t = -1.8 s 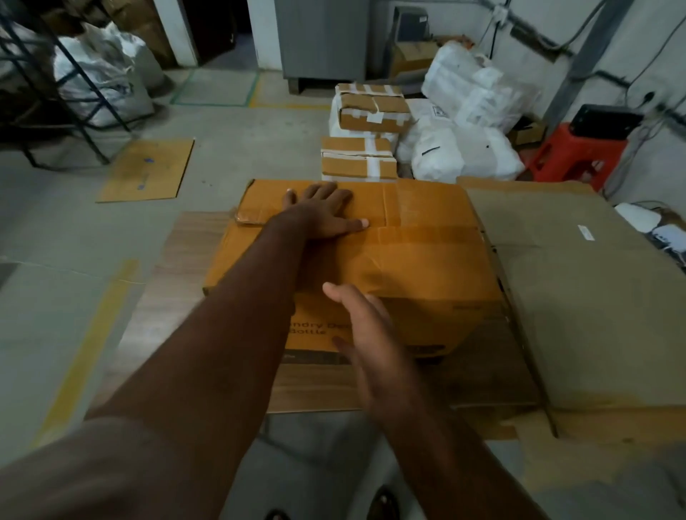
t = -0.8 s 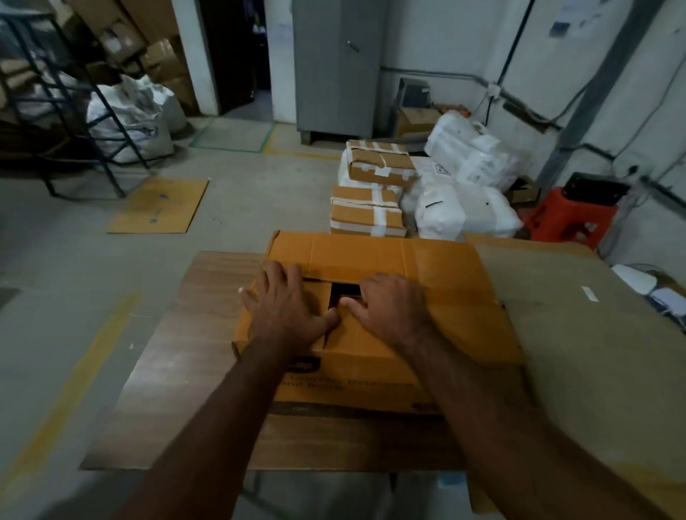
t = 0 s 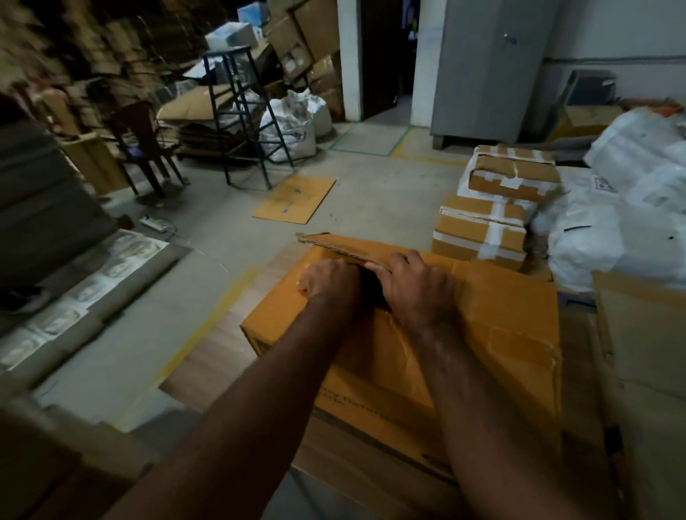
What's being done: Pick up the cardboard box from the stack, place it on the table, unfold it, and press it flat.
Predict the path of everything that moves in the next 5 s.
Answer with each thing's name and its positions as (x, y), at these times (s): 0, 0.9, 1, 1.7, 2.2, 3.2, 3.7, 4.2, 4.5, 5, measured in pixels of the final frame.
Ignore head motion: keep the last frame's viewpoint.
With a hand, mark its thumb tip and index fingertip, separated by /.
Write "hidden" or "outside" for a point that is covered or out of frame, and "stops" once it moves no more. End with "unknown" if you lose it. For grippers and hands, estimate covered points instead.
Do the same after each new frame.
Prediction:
orange LuvLap cardboard box: (413, 343) (408, 343) (413, 348) (380, 341) (326, 368) (369, 365) (388, 378) (390, 352) stops
left hand: (349, 287)/(338, 288) (273, 245)/(265, 218) (300, 255)/(293, 247) (278, 218)/(308, 250) (294, 292)/(305, 270) (337, 301)/(310, 257) (330, 310)/(311, 258) (325, 312)/(290, 255) (327, 310)/(296, 256) (329, 317)/(302, 266)
right hand: (373, 268)/(400, 275) (365, 280)/(396, 265) (363, 289)/(394, 269) (345, 281)/(374, 287) (274, 429)/(328, 349) (445, 357)/(529, 330) (478, 375)/(555, 335) (505, 231)/(520, 210) (474, 246)/(495, 231) (439, 269)/(470, 252)

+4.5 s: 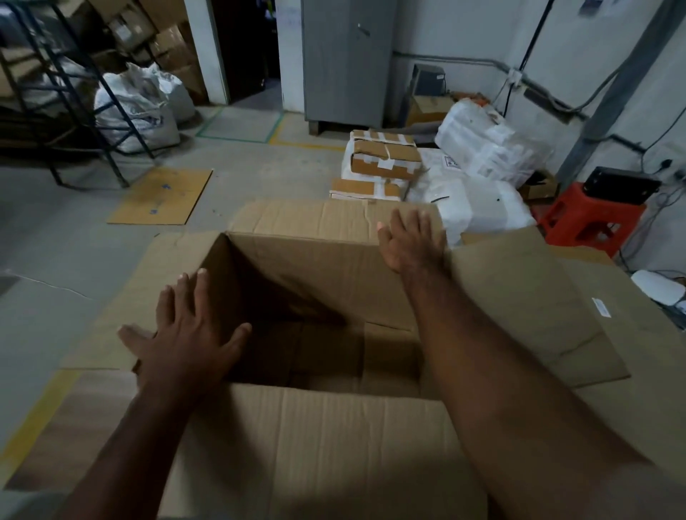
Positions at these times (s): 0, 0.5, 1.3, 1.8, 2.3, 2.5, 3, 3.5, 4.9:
orange LuvLap cardboard box: (327, 348) (324, 350) (264, 414) (312, 365) (321, 334) (316, 350) (330, 397) (336, 338) (278, 404)
left hand: (249, 321)/(196, 266) (254, 329)/(207, 277) (113, 392)/(74, 348) (201, 341)/(110, 301) (200, 343)/(153, 324) (179, 310)/(124, 281) (251, 314)/(236, 284) (274, 258)/(260, 239) (233, 377)/(248, 355)
right hand: (383, 226)/(397, 209) (359, 254)/(383, 232) (441, 452)/(545, 401) (419, 362)/(546, 374) (422, 355)/(473, 348) (417, 349)/(518, 331) (383, 330)/(426, 305) (380, 266)/(417, 251) (335, 392)/(345, 368)

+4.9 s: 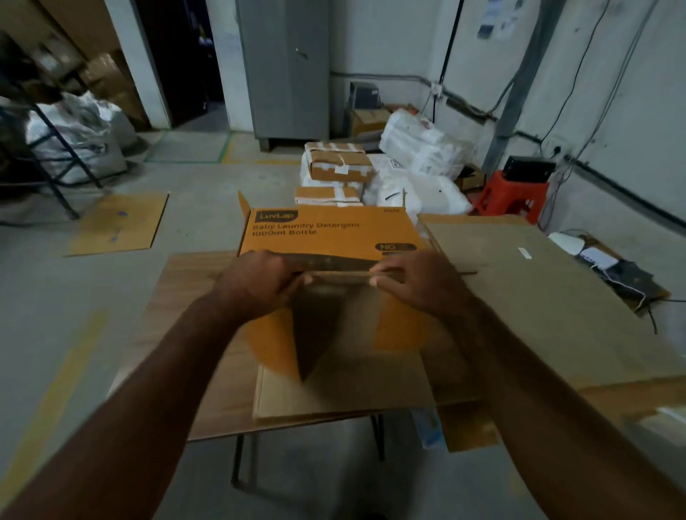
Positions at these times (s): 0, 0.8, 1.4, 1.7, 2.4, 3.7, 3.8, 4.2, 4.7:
orange LuvLap cardboard box: (334, 295) (345, 280) (345, 289) (341, 292) (355, 283) (291, 319) (289, 314) (264, 293) (292, 297)
left hand: (310, 275)/(306, 274) (338, 291)/(340, 243) (352, 294)/(347, 241) (342, 295)/(340, 241) (286, 297)/(276, 241) (165, 362)/(168, 372) (164, 360)/(168, 369) (197, 370)/(196, 381) (326, 412)/(325, 420)
right hand: (371, 276)/(370, 271) (353, 246)/(356, 229) (428, 321)/(441, 276) (447, 316)/(456, 283) (329, 268)/(333, 241) (237, 364)/(250, 334) (238, 361)/(249, 333) (256, 336)/(262, 307) (322, 350)/(346, 331)

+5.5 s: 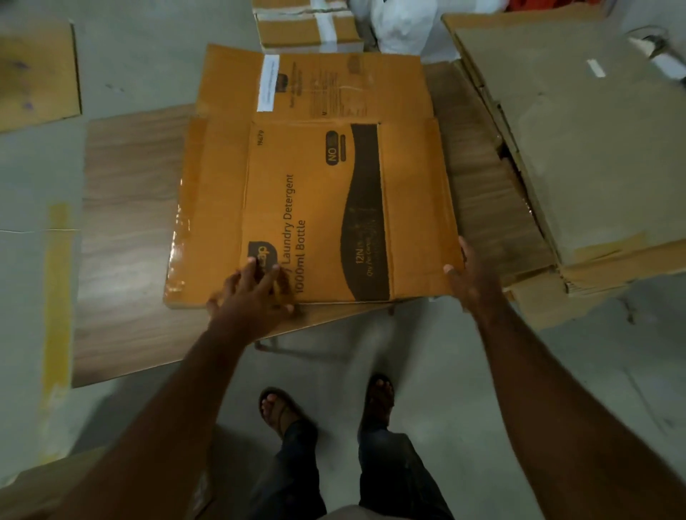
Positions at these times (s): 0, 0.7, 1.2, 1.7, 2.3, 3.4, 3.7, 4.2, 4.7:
orange LuvLap cardboard box: (316, 182) (332, 193) (332, 242) (459, 139) outside outside outside outside outside
left hand: (295, 310)/(277, 263) (232, 290)/(215, 306) (237, 332)/(231, 353) (324, 296)/(312, 303) outside/(629, 178) (595, 203)/(545, 208) (582, 224)/(549, 232) (585, 231)/(561, 237) (601, 233)/(577, 237)
right hand: (446, 267)/(465, 242) (446, 237)/(466, 221) (467, 258)/(482, 239) (655, 221)/outside outside outside outside outside outside

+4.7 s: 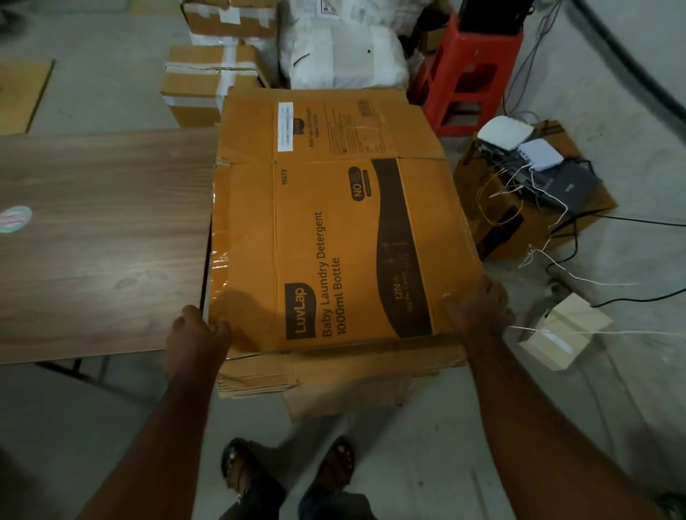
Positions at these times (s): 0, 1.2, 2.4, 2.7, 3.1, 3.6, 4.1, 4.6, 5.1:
orange LuvLap cardboard box: (341, 225) hidden hidden hidden hidden (304, 219) stops

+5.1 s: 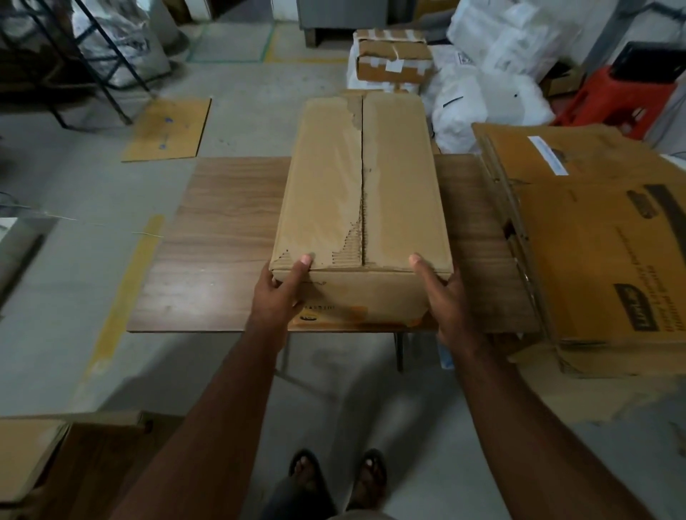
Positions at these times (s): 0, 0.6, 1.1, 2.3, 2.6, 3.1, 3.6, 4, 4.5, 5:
brown cardboard box with orange tape: (362, 204) (346, 178) (316, 181) (373, 194) (361, 194) (363, 195) (366, 185) (363, 192) (341, 187) (346, 191)
left hand: (307, 258)/(295, 254) (272, 267)/(273, 263) (298, 284)/(286, 270) (365, 313)/(349, 298) (353, 314)/(356, 307) (250, 203)/(247, 207) (338, 138)/(295, 149) (366, 157)/(353, 133) (321, 195)/(301, 166) (307, 197)/(287, 187)
right hand: (410, 262)/(426, 255) (320, 216)/(380, 182) (255, 250)/(289, 196) (347, 258)/(351, 190) (348, 284)/(336, 231) (398, 175)/(419, 161) (395, 166)/(423, 180) (322, 224)/(359, 246) (335, 186)/(360, 161) (337, 211)/(356, 185)

